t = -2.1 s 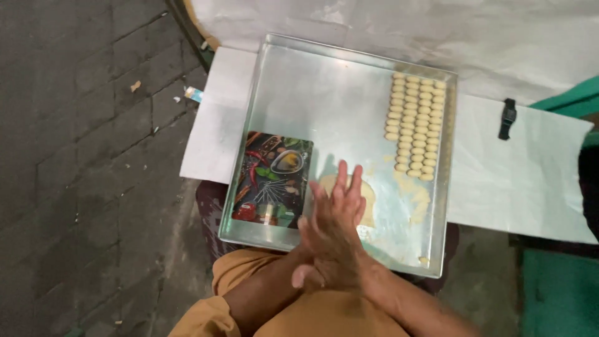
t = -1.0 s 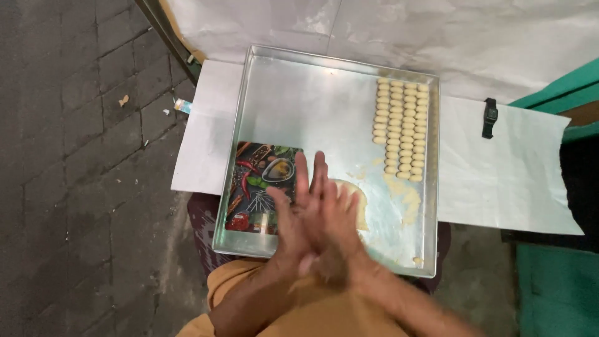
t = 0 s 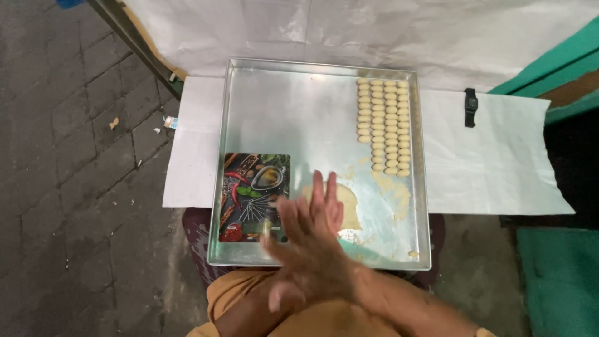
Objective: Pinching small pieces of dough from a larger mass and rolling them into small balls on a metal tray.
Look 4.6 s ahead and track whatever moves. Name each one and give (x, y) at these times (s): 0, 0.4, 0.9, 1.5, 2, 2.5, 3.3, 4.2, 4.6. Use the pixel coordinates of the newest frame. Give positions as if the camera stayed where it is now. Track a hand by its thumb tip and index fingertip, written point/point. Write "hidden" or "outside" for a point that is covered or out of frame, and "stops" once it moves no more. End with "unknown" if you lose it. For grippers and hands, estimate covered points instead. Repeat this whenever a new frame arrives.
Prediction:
small oval dough piece: hidden hidden hidden hidden (315, 228) (340, 199) (366, 148) stops
left hand: (275, 202)/(301, 174) (272, 204)/(300, 164) (266, 214)/(301, 179) (280, 227)/(305, 177) (268, 193)/(303, 173) (265, 197)/(295, 177) (244, 220)/(263, 194) (344, 239)/(348, 221) (339, 237)/(347, 218)
right hand: (271, 299)/(270, 229) (284, 311)/(278, 216) (286, 310)/(282, 229) (291, 202)/(296, 166) (338, 204)/(334, 152) (340, 205)/(338, 199) (366, 152)/(369, 148) (348, 231)/(356, 215) (361, 226)/(361, 217)

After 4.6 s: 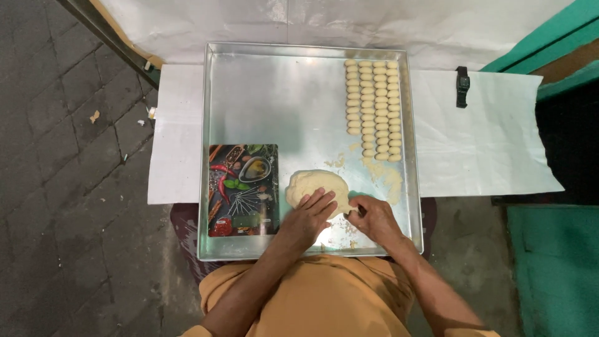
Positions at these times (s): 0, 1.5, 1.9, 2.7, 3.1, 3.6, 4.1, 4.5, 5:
small dough piece: (348, 209) (258, 186) (240, 183) (240, 183) (240, 183) (242, 183) (229, 193) (307, 234) (316, 228)
left hand: (330, 225)/(336, 204) (264, 189)/(259, 177) (223, 177)/(214, 158) (236, 191)/(226, 175) (249, 195)/(232, 173) (248, 187)/(239, 172) (238, 200)/(229, 185) (318, 247)/(310, 229) (302, 261)/(283, 243)
right hand: (351, 212)/(351, 202) (340, 207)/(336, 201) (355, 203)/(349, 199) (356, 203)/(350, 202) (353, 203)/(347, 201) (296, 239)/(294, 219) (275, 240)/(272, 217) (310, 227)/(300, 227) (314, 225)/(307, 221)

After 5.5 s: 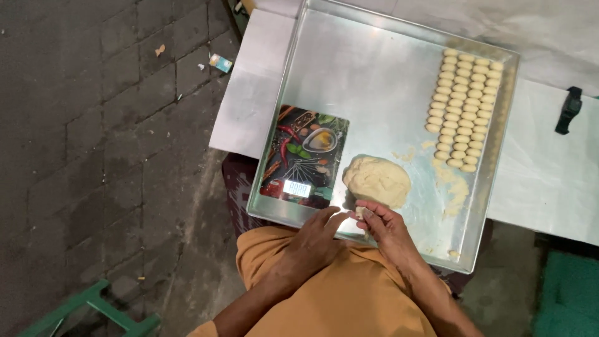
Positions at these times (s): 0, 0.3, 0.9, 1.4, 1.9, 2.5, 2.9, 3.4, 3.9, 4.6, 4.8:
small dough piece: (360, 213) (355, 223) (357, 227) (360, 228) (334, 189) (305, 147) (305, 147) (305, 147) (305, 147) (345, 185) (350, 197)
left hand: (350, 243)/(347, 216) (357, 232)/(355, 215) (362, 236)/(367, 214) (356, 234)/(361, 224) (330, 204)/(331, 196) (296, 143)/(289, 119) (276, 143)/(271, 118) (291, 143)/(286, 120) (302, 146)/(297, 128) (345, 190)/(344, 179) (354, 205)/(353, 191)
right hand: (362, 212)/(355, 202) (359, 216)/(354, 213) (358, 223)/(359, 217) (377, 225)/(376, 216) (397, 206)/(390, 210) (398, 195)/(398, 188) (420, 194)/(419, 183) (423, 195)/(420, 186) (423, 195)/(419, 186) (357, 195)/(358, 184) (354, 200)/(354, 193)

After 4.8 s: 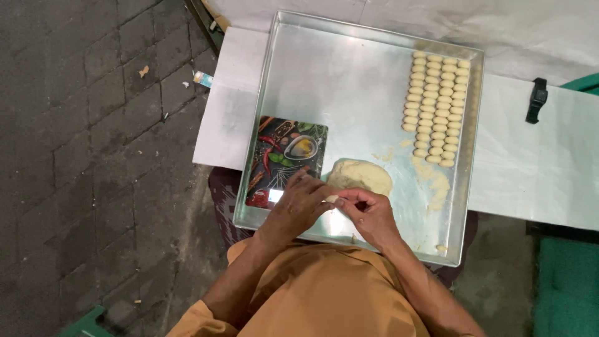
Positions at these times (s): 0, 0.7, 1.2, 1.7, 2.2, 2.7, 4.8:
small dough piece: (332, 198) (293, 162) (287, 151) (287, 151) (287, 151) (289, 152) hidden
left hand: (337, 206)/(336, 192) (299, 166)/(296, 153) (273, 146)/(266, 126) (266, 150)/(260, 130) (275, 147)/(270, 130) (291, 159)/(286, 142) (303, 191)/(342, 161)
right hand: (338, 202)/(337, 195) (377, 192)/(371, 187) (386, 197)/(390, 197) (376, 195)/(375, 197) (381, 197)/(387, 200) (396, 194)/(389, 202) (347, 196)/(349, 158)

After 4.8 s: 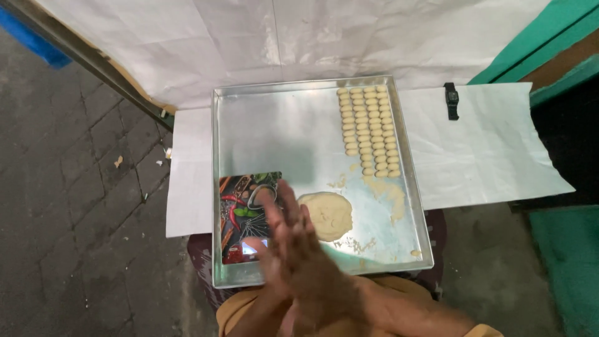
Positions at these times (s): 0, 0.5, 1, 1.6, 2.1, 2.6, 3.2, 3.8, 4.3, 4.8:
left hand: (242, 239)/(263, 204) (294, 225)/(279, 207) (250, 293)/(275, 221) (227, 235)/(257, 183) (227, 249)/(258, 195) (255, 295)/(265, 231) (241, 235)/(259, 185) (264, 280)/(276, 202) (250, 247)/(282, 211) (239, 245)/(261, 197)
right hand: (289, 231)/(276, 199) (266, 234)/(275, 198) (265, 282)/(271, 204) (237, 245)/(252, 204) (248, 314)/(261, 226) (281, 275)/(275, 215) (277, 241)/(281, 195) (280, 225)/(291, 198) (267, 252)/(292, 198) (281, 265)/(284, 196)

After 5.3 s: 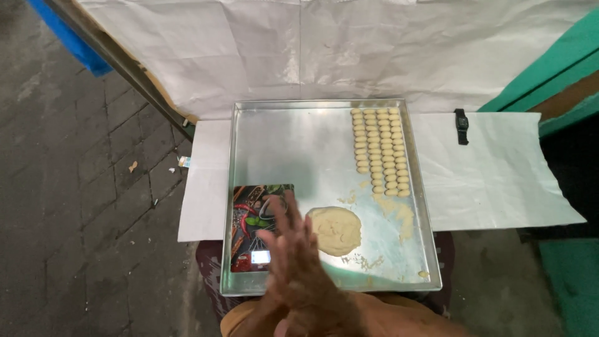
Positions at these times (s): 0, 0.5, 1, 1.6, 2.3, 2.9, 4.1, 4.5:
left hand: (248, 265)/(264, 214) (256, 245)/(278, 203) (283, 236)/(300, 206) (258, 237)/(279, 197) (270, 246)/(297, 209) (261, 258)/(272, 204) (255, 238)/(273, 190) (268, 253)/(293, 207)
right hand: (256, 258)/(266, 221) (286, 298)/(288, 243) (308, 263)/(315, 200) (298, 328)/(289, 227) (291, 251)/(302, 205) (304, 260)/(310, 196) (303, 285)/(316, 221) (286, 253)/(298, 202)

